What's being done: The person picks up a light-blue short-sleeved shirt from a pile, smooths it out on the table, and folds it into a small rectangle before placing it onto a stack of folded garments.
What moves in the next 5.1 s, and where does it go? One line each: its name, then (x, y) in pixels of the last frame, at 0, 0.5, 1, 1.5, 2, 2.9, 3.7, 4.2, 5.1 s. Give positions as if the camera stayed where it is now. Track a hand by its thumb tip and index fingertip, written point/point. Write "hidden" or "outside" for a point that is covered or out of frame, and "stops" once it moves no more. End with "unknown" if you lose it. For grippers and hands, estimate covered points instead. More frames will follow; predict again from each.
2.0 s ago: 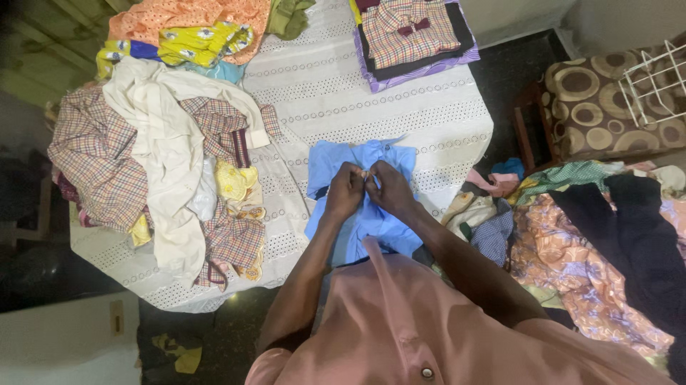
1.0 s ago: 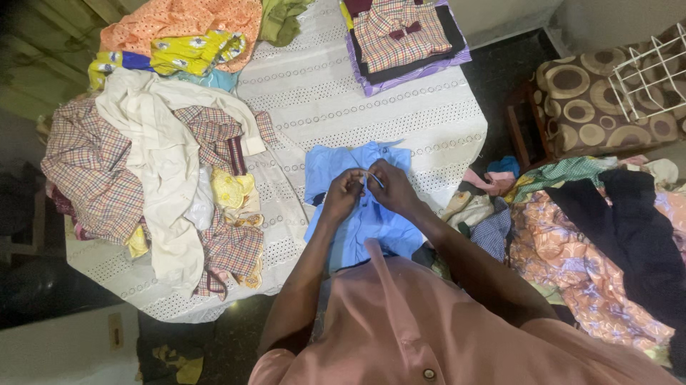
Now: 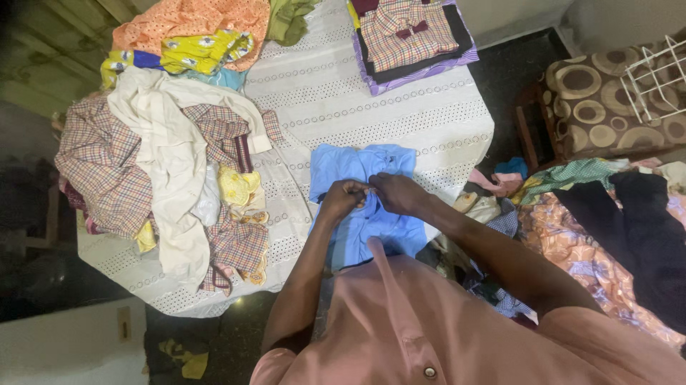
left hand: (366, 193)/(368, 191) (367, 191)/(370, 190) (366, 188)/(372, 185) (367, 192)/(372, 190) (370, 195)/(372, 194) (363, 186)/(366, 190) (359, 178)/(344, 174) (349, 181)/(348, 173) (359, 171)/(357, 176)
right hand: (377, 192)/(375, 187) (377, 190)/(379, 185) (375, 190)/(376, 183) (374, 193)/(374, 186) (377, 199)/(381, 195) (372, 192)/(374, 187) (376, 158)/(375, 158) (382, 169)/(381, 167) (383, 183)/(382, 178)

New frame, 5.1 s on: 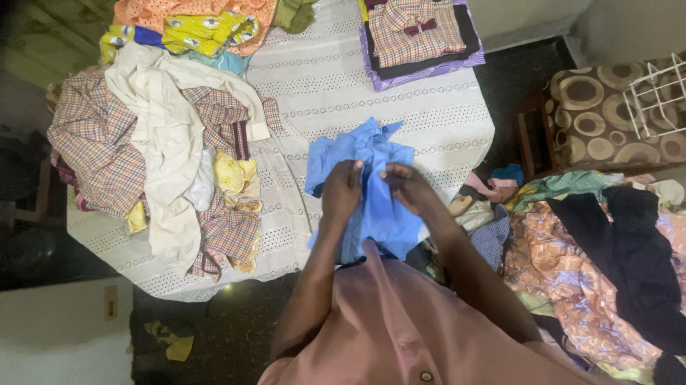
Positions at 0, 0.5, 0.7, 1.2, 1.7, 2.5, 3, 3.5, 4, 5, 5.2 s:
left hand: (358, 164)/(356, 169) (378, 189)/(374, 183) (371, 192)/(365, 188) (384, 203)/(379, 197) (373, 196)/(373, 190) (371, 197)/(370, 191) (369, 204)/(372, 184) (370, 210)/(371, 197) (373, 195)/(370, 189) (366, 182)/(371, 177) (367, 187)/(374, 180)
right hand: (382, 177)/(381, 173) (394, 179)/(395, 181) (393, 187)/(395, 192) (391, 191)/(393, 192) (382, 194)/(388, 190) (377, 205)/(381, 197) (374, 209)/(376, 197) (379, 210)/(379, 200) (381, 195)/(387, 193) (379, 183)/(384, 182) (377, 185)/(381, 184)

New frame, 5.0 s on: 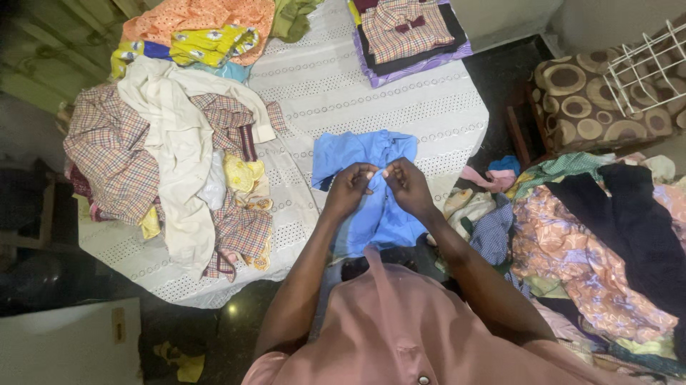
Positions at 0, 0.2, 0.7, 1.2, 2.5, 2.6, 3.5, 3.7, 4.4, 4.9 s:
left hand: (372, 174)/(376, 169) (373, 179)/(379, 172) (372, 182)/(375, 181) (347, 159)/(346, 157) (349, 193)/(341, 184) (343, 196)/(338, 186) (392, 221)/(386, 212) (389, 215)/(391, 211) (401, 217)/(396, 214) (391, 223)/(388, 219)
right hand: (384, 173)/(389, 172) (383, 175)/(387, 175) (377, 187)/(381, 185) (370, 171)/(369, 173) (388, 205)/(386, 196) (393, 207)/(389, 197) (397, 215)/(396, 215) (404, 211)/(404, 215) (406, 207)/(408, 209) (401, 213)/(407, 209)

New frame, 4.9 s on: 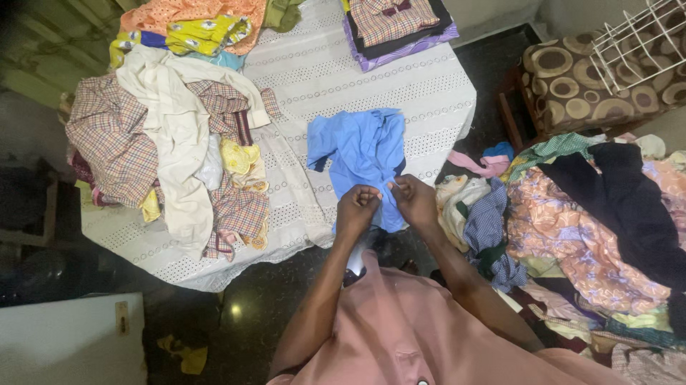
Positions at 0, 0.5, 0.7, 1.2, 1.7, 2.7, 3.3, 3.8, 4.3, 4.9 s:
left hand: (379, 197)/(376, 193) (376, 199)/(374, 196) (378, 203)/(375, 200) (370, 202)/(369, 199) (364, 203)/(363, 199) (368, 195)/(368, 187) (369, 184)/(365, 180) (371, 180)/(372, 174) (380, 185)/(381, 178) (367, 173)/(366, 167)
right hand: (389, 186)/(395, 182) (387, 197)/(388, 190) (385, 196)/(386, 189) (379, 203)/(378, 196) (373, 206)/(374, 198) (380, 195)/(381, 188) (376, 183)/(382, 181) (383, 177)/(387, 175) (387, 179)/(392, 176) (392, 182)/(392, 182)

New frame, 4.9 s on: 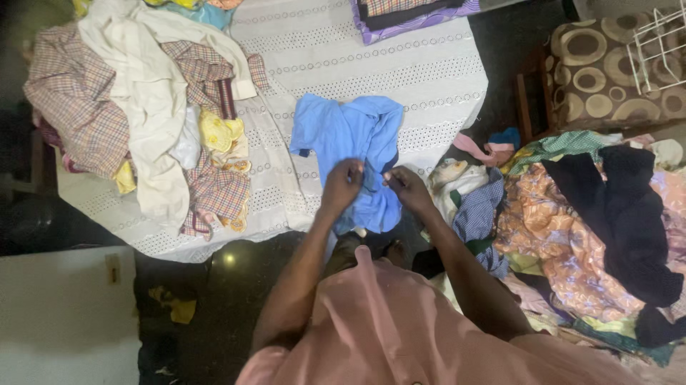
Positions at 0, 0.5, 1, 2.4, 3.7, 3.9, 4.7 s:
light-blue short-sleeved shirt: (358, 153) (362, 160) (360, 163) (430, 208) (431, 266) (428, 275) (386, 252)
left hand: (359, 170)/(359, 162) (360, 139)/(355, 105) (341, 141)/(341, 138) (427, 197)/(414, 183) (410, 253)/(395, 208) (407, 255)/(404, 227) (381, 244)/(377, 235)
right hand: (386, 179)/(387, 178) (388, 172)/(389, 173) (367, 168)/(366, 171) (451, 191)/(463, 191) (443, 228)/(425, 226) (442, 217)/(429, 215) (405, 243)/(416, 225)

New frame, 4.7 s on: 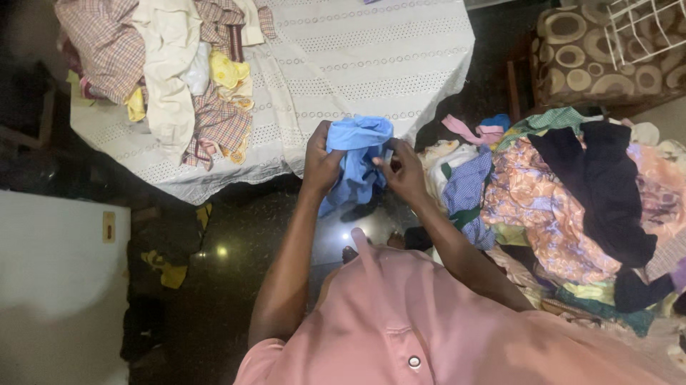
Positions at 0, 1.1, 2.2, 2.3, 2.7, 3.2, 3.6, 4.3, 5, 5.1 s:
light-blue short-sleeved shirt: (357, 160) (359, 177) (358, 131) (355, 124) (329, 81) (310, 48) (324, 64) (320, 70) (328, 88) (328, 87)
left hand: (350, 141)/(348, 135) (307, 187)/(298, 179) (306, 142)/(299, 143) (296, 133)/(289, 135) (260, 82)/(250, 74) (219, 5)/(218, 15) (241, 16)/(242, 19) (253, 56)/(242, 44) (218, 54)/(222, 60) (220, 59)/(223, 63)
right hand: (376, 160)/(386, 144) (392, 158)/(394, 156) (422, 78)/(425, 81) (416, 73)/(419, 76) (381, 28)/(387, 28) outside outside (323, 21)/(323, 12) (293, 71)/(290, 54) (294, 72)/(291, 54)

